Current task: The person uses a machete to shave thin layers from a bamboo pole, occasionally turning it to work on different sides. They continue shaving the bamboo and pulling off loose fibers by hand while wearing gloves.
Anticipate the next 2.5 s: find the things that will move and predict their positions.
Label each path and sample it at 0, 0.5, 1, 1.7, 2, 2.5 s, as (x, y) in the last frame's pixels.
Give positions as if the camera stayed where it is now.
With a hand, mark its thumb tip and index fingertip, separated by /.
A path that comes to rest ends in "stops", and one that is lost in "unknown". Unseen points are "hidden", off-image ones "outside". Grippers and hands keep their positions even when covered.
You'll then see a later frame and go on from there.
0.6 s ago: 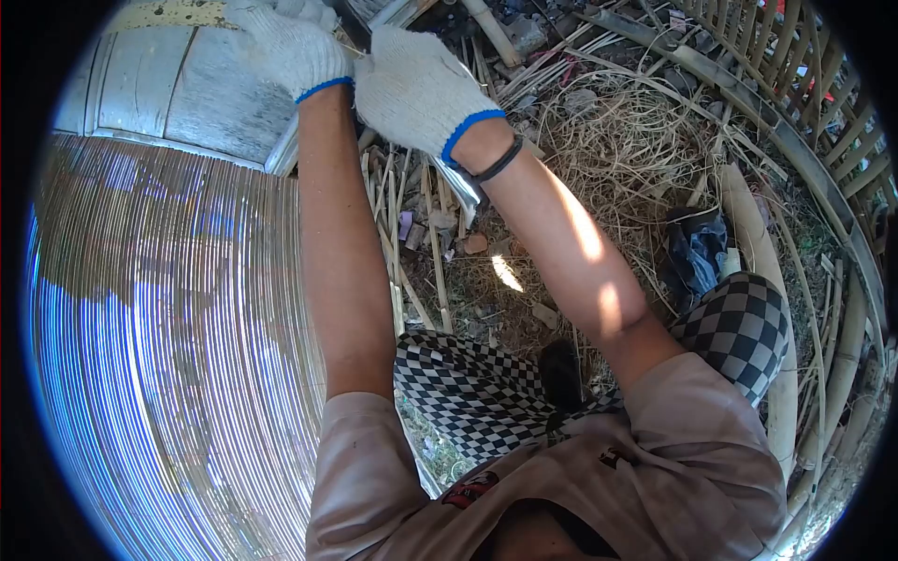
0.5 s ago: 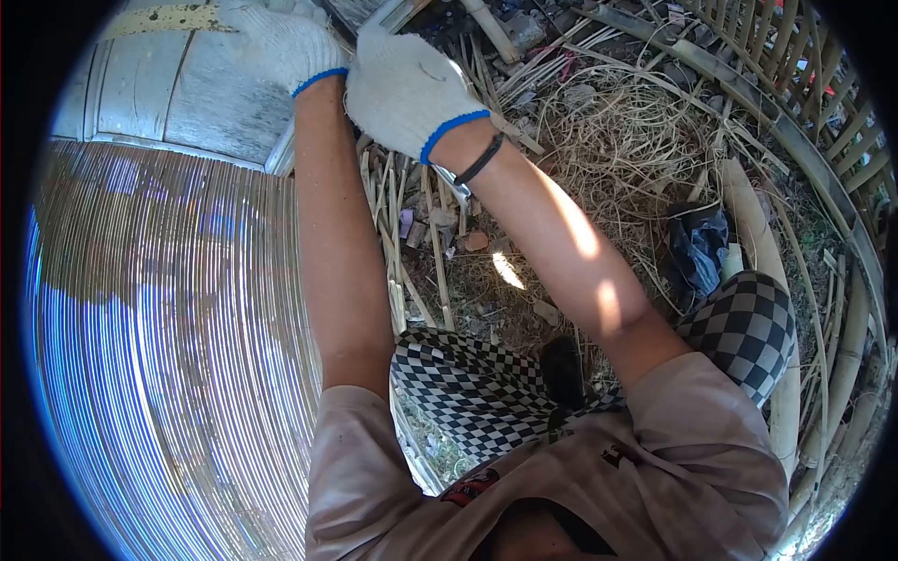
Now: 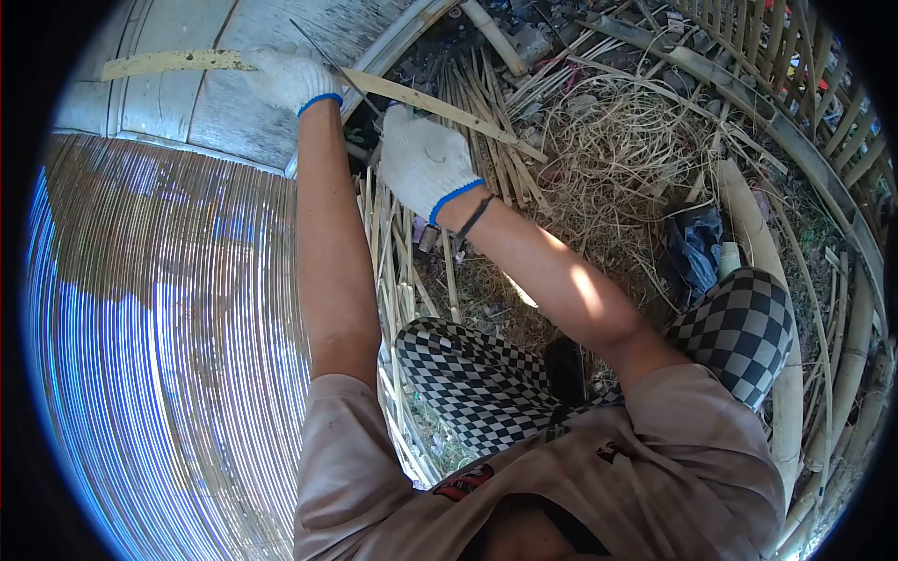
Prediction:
long flat bamboo strip: (334, 74) (332, 72) (321, 106) (321, 109) (323, 119) (329, 115)
dark-bladed machete: (344, 76) (356, 64) (374, 92) (398, 112) (352, 110) (389, 110)
left hand: (247, 51)/(260, 41) (248, 51)/(275, 44) (227, 98)/(252, 84) (209, 105)/(241, 92) (203, 121)/(243, 115) (199, 117)/(241, 106)
right hand: (396, 149)/(405, 137) (393, 130)/(400, 118) (404, 145)/(413, 135) (426, 158)/(438, 151) (402, 166)/(410, 160) (416, 162)/(421, 148)

